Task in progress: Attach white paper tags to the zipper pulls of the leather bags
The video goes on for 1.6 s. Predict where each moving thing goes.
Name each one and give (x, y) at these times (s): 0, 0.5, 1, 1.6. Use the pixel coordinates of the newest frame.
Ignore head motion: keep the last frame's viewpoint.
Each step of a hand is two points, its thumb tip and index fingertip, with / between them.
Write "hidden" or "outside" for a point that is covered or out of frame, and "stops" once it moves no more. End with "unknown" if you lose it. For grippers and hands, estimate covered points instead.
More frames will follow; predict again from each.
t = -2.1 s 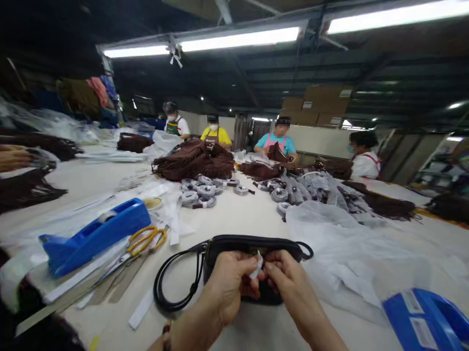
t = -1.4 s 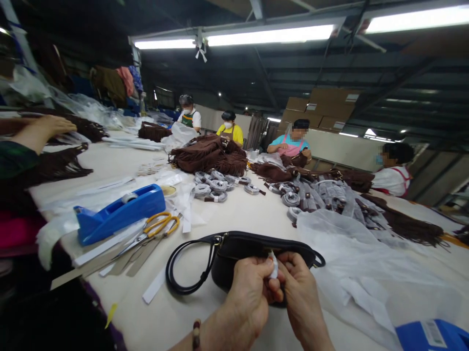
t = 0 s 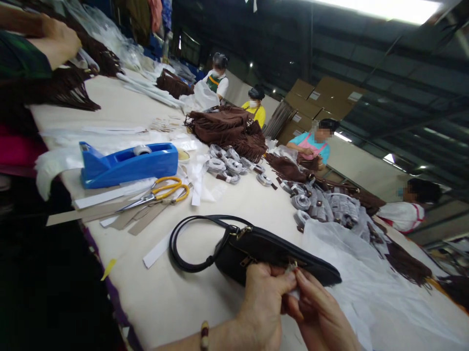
white paper tag: (294, 287) (290, 283) (294, 277) (291, 270)
left hand: (304, 274)/(301, 279) (296, 272)/(286, 268) (295, 272)/(295, 274) (288, 271)/(289, 270)
right hand: (296, 274)/(288, 265) (299, 275)/(293, 271) (299, 281)/(301, 274) (294, 269)/(292, 274)

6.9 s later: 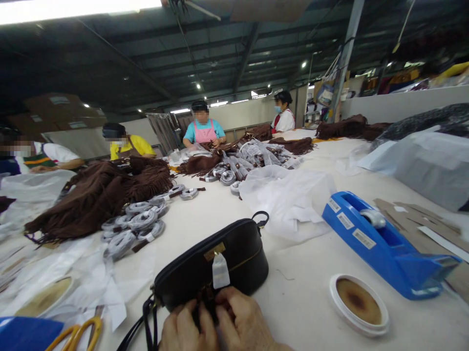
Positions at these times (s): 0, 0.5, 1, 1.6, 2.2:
right hand: (221, 309)/(211, 307) (227, 323)/(219, 320) (250, 247)/(259, 223) (236, 238)/(243, 222) (235, 237)/(244, 228)

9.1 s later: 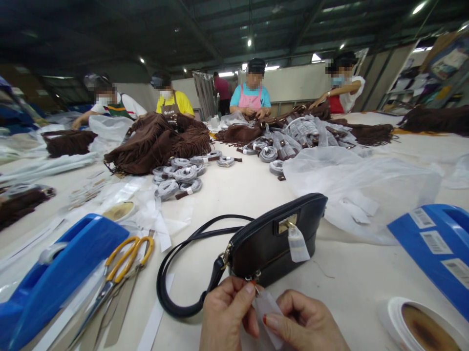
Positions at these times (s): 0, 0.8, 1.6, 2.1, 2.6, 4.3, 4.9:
white paper tag: (269, 314) (257, 304) (258, 306) (253, 288) (254, 300) (253, 298) (253, 290)
left hand: (255, 280)/(258, 295) (248, 287)/(251, 300) (256, 283)/(258, 290) (256, 283)/(253, 292) (256, 286)/(252, 287) (257, 286)/(256, 287) (254, 288)/(253, 288)
right hand: (268, 315)/(279, 327) (256, 294)/(253, 297) (265, 278)/(264, 288) (262, 288)/(260, 298) (265, 301)/(250, 289) (252, 298)/(258, 304) (261, 301)/(254, 288)

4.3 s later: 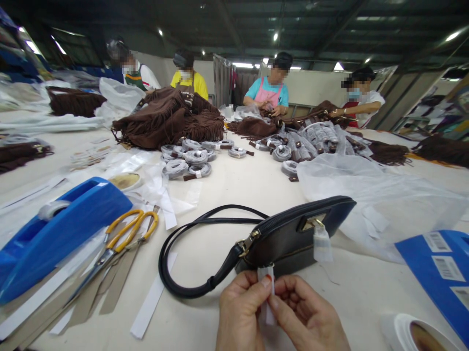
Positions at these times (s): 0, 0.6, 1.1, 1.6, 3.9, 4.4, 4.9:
white paper tag: (267, 291) (268, 283) (269, 283) (268, 284) (265, 280) (265, 282) (265, 293)
left hand: (273, 279)/(271, 280) (271, 281)/(268, 280) (269, 281)/(271, 281) (273, 279)/(269, 285) (276, 299)/(277, 292) (273, 284)/(269, 288) (272, 283)/(271, 290)
right hand: (269, 291)/(270, 297) (273, 295)/(270, 281) (272, 294)/(271, 280) (272, 301)/(266, 281) unknown

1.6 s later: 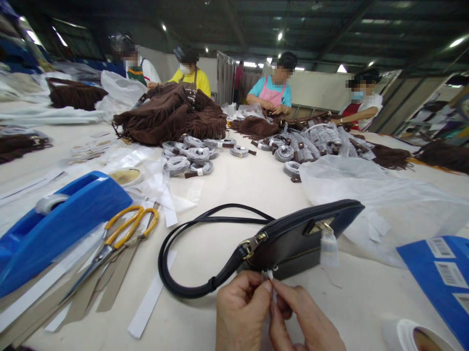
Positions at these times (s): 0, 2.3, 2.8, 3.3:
white paper tag: (271, 286) (268, 282) (268, 283) (267, 295)
left hand: (276, 281)/(272, 287) (279, 302)/(280, 294) (276, 287)/(272, 290) (276, 285)/(274, 292)

